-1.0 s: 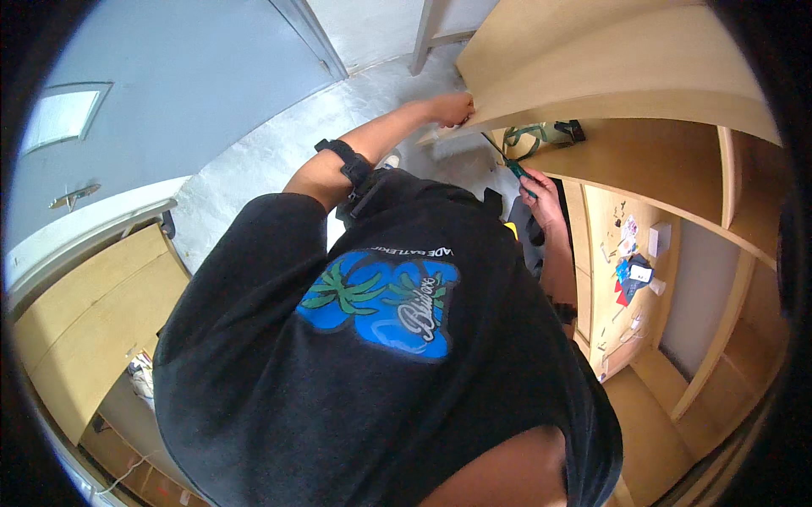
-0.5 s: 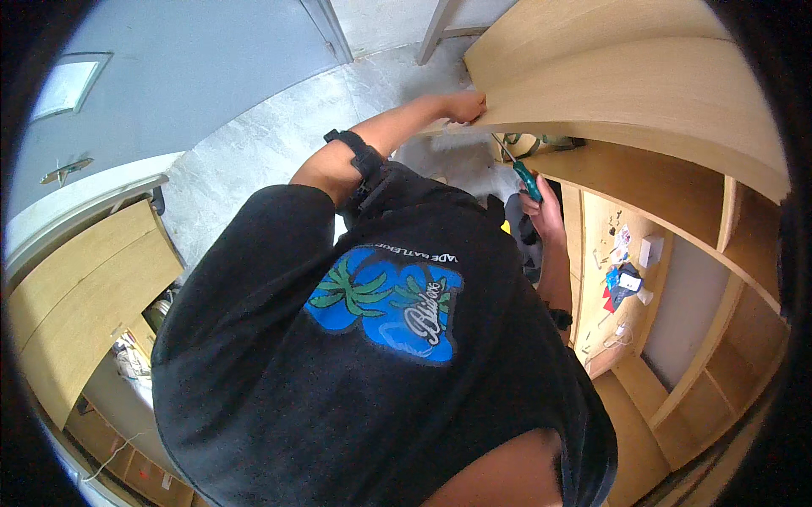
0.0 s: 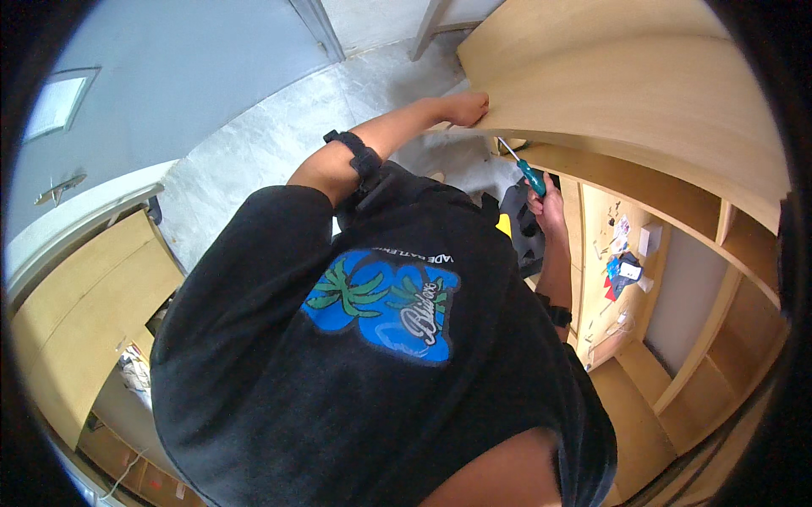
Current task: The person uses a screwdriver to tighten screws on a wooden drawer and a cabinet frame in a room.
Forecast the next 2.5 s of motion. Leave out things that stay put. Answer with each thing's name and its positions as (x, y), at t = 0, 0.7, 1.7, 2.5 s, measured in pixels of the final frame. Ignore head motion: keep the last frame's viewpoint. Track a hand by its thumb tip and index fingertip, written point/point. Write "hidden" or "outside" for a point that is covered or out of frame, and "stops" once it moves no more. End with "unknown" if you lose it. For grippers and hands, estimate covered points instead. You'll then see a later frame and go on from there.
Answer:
green-handled screwdriver: (524, 167) (519, 162) (467, 168) (437, 147)
wooden cabinet door: (622, 96) (618, 128) outside outside
left hand: (488, 110)/(482, 115) (459, 128)/(463, 125) (439, 94)/(440, 89) (442, 92)/(439, 87)
right hand: (543, 175)/(530, 179) (543, 176)/(532, 180) (471, 183)/(464, 177) (440, 165)/(432, 160)

